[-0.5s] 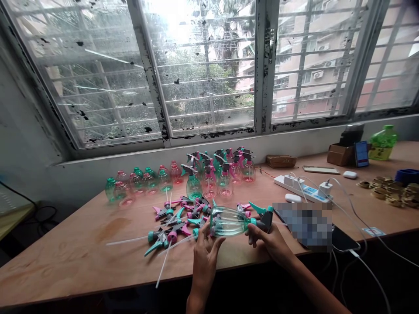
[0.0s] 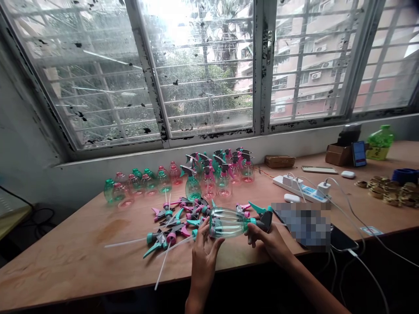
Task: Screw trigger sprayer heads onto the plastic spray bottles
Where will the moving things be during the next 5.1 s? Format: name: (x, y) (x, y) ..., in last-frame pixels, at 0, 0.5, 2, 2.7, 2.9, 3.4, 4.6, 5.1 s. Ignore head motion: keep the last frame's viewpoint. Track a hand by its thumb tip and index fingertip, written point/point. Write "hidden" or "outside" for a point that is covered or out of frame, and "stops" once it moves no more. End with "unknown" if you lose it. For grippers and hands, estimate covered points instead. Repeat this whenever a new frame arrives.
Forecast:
clear green plastic bottle: (227, 223) (227, 222) (227, 223) (215, 215) (199, 202) (200, 218) (196, 222) (194, 216)
teal and grey trigger sprayer head: (263, 220) (263, 220) (262, 220) (257, 209) (239, 192) (251, 211) (254, 219) (255, 219)
left hand: (221, 236)/(213, 225) (222, 237)/(211, 222) (219, 237)/(213, 223) (197, 212)/(198, 209) (186, 199)/(180, 195) (197, 231)/(177, 201) (181, 228)/(178, 211) (181, 231)/(170, 212)
right hand: (249, 224)/(248, 225) (249, 225)/(248, 224) (248, 225)/(248, 222) (237, 217)/(236, 210) (222, 201)/(222, 195) (227, 215)/(228, 208) (224, 219)/(225, 218) (228, 218)/(228, 216)

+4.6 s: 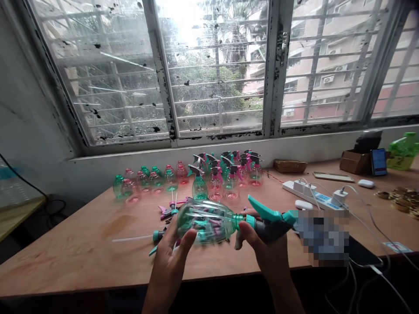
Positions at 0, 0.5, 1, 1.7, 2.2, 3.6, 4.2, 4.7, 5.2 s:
clear green plastic bottle: (206, 222) (205, 215) (206, 217) (200, 227) (201, 227) (198, 239) (200, 233) (203, 234) (207, 234)
teal and grey trigger sprayer head: (270, 223) (271, 224) (271, 220) (262, 219) (258, 217) (258, 226) (257, 228) (260, 222) (264, 220)
left hand: (192, 227)/(188, 210) (193, 230)/(181, 209) (195, 230)/(181, 218) (189, 243)/(176, 205) (194, 240)/(176, 202) (181, 243)/(182, 207) (167, 231)/(185, 206) (181, 246)/(182, 202) (210, 252)/(184, 204)
right hand: (239, 221)/(238, 220) (243, 220)/(242, 218) (244, 220)/(245, 216) (237, 221)/(237, 219) (235, 219)/(236, 220) (230, 232)/(230, 226) (228, 231)/(228, 223) (233, 225)/(234, 224) (237, 221)/(239, 222)

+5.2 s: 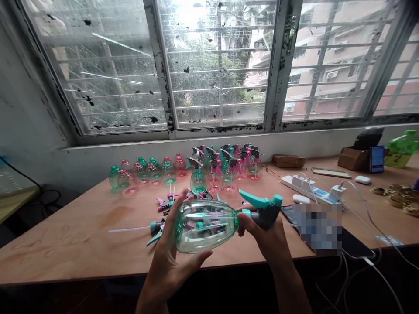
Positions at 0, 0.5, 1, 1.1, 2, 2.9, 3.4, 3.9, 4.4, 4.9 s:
clear green plastic bottle: (206, 226) (205, 226) (206, 221) (206, 219) (208, 216) (210, 211) (211, 214) stops
teal and grey trigger sprayer head: (264, 213) (267, 217) (268, 216) (268, 215) (271, 214) (274, 215) (278, 216) (279, 217) (276, 217) (276, 218)
left hand: (209, 244)/(182, 196) (211, 250)/(175, 196) (208, 241)/(179, 195) (205, 236)/(181, 196) (207, 236)/(181, 196) (205, 233)/(182, 196) (209, 234)/(188, 197) stops
right hand: (237, 213)/(238, 214) (237, 217)/(238, 219) (238, 216)/(238, 217) (238, 215)/(238, 216) (241, 212)/(241, 217) (243, 210)/(243, 208) (246, 211)/(244, 211) (247, 213)/(245, 211) (243, 217)/(243, 214) (242, 218)/(243, 214)

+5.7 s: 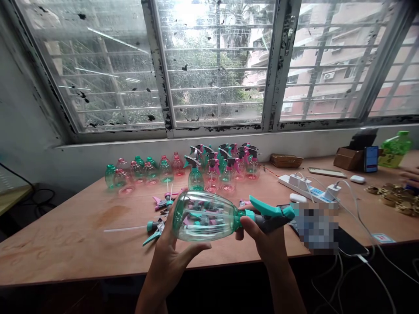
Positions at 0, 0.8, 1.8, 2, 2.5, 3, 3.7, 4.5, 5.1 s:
left hand: (206, 235)/(181, 195) (209, 238)/(181, 194) (212, 243)/(183, 196) (209, 239)/(181, 195) (210, 238)/(184, 194) (209, 234)/(183, 194) (209, 232)/(180, 193) (211, 230)/(183, 191) (215, 234)/(185, 191)
right hand: (239, 216)/(239, 214) (243, 216)/(242, 212) (245, 214)/(243, 211) (245, 214)/(243, 210) (242, 213)/(242, 211) (245, 211)/(242, 210) stops

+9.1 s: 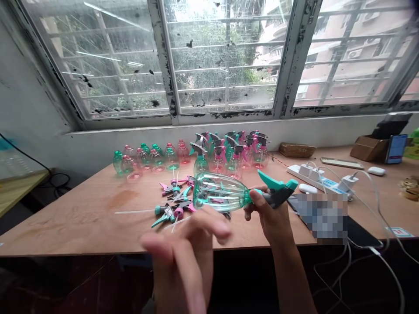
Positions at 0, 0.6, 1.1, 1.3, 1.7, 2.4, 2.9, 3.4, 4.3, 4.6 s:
clear green plastic bottle: (219, 193) (218, 194) (221, 194) (220, 196) (220, 195) (217, 195) (218, 194) (219, 195) (223, 201) (219, 198)
teal and grey trigger sprayer head: (275, 193) (279, 194) (283, 193) (281, 194) (280, 195) (280, 195) (283, 196) stops
left hand: (151, 232)/(212, 268) (203, 200)/(196, 177) (218, 213)/(190, 177) (219, 213)/(195, 178) (223, 212)/(194, 177) (218, 208)/(192, 175) (218, 212)/(191, 175) (217, 211)/(191, 177) (218, 220)/(196, 180) (217, 215)/(191, 179)
right hand: (250, 191)/(252, 191) (250, 193)/(251, 195) (254, 191)/(254, 192) (254, 192)/(253, 190) (252, 193)/(252, 191) (252, 193)/(251, 192) (254, 194)/(252, 191) (257, 192)/(255, 190) (260, 192)/(260, 197) (255, 193)/(256, 192)

